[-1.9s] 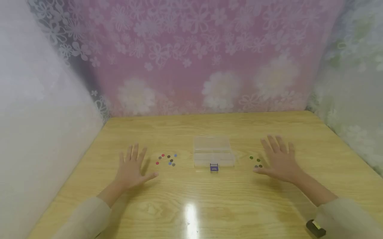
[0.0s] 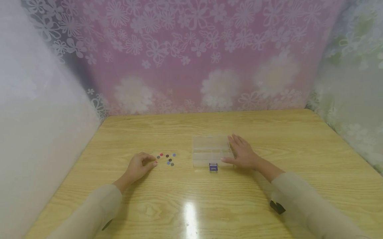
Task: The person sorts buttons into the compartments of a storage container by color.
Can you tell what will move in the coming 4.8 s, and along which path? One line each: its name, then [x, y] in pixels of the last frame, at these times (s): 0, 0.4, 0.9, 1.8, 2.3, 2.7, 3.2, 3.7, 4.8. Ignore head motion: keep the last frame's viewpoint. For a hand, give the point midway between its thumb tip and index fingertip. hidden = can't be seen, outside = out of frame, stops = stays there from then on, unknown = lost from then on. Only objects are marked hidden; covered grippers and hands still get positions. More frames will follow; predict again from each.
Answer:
red button: [156, 163] [156, 162] [156, 162] [155, 162] [156, 161] [159, 159] [166, 158] [175, 157] [194, 157]
left hand: [161, 161] [160, 161] [161, 162] [159, 162] [159, 160] [162, 158] [169, 158] [179, 157] [196, 157]

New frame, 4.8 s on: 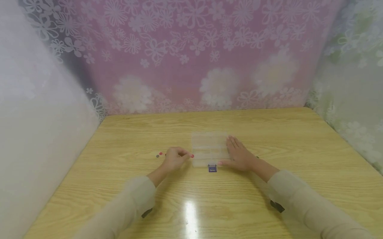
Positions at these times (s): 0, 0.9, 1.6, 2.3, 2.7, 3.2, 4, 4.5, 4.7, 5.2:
red button: [193, 156] [201, 159] stops
left hand: [195, 156] [204, 158] [200, 154] [192, 153] [188, 152] [179, 151] [167, 147] [165, 152] stops

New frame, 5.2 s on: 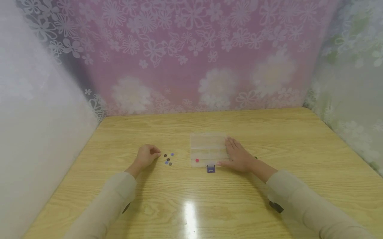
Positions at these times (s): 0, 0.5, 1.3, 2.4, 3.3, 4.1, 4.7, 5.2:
red button: [160, 154] [160, 154] [160, 153] [169, 153] [182, 154] [194, 155] [198, 160] [198, 161]
left hand: [164, 153] [164, 154] [163, 153] [172, 153] [185, 155] [197, 155] [202, 160] [201, 161]

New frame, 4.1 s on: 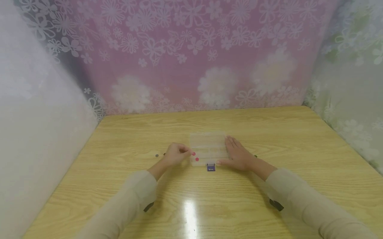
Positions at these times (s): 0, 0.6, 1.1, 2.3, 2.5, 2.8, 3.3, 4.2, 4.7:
red button: [194, 154] [198, 159] stops
left hand: [196, 154] [201, 159] [201, 160] [188, 153] [186, 152] [180, 152] [171, 152] [161, 155] [161, 156]

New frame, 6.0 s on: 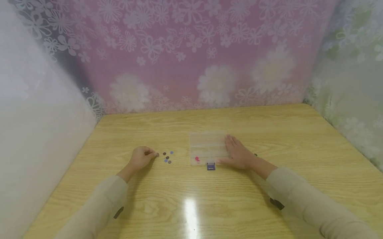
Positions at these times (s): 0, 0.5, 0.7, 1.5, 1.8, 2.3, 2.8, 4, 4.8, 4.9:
gray button: [157, 154] [160, 152] [162, 151] [171, 148] [175, 148] [181, 148] [188, 147] [197, 151] [200, 152] [200, 152]
left hand: [160, 155] [162, 152] [164, 152] [175, 149] [178, 148] [184, 148] [191, 148] [200, 150] [191, 146] [190, 146]

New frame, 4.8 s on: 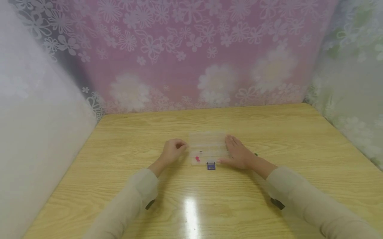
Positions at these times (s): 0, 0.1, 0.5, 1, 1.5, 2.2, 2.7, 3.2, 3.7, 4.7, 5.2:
gray button: [170, 162] [170, 162] [170, 162] [170, 162] [170, 162] [170, 162] [170, 162] [170, 161] [170, 161] [171, 158] [178, 154]
left hand: [192, 146] [190, 146] [186, 148] [178, 148] [172, 148] [173, 159] [174, 161] [174, 161] [174, 162] [175, 158] [181, 154]

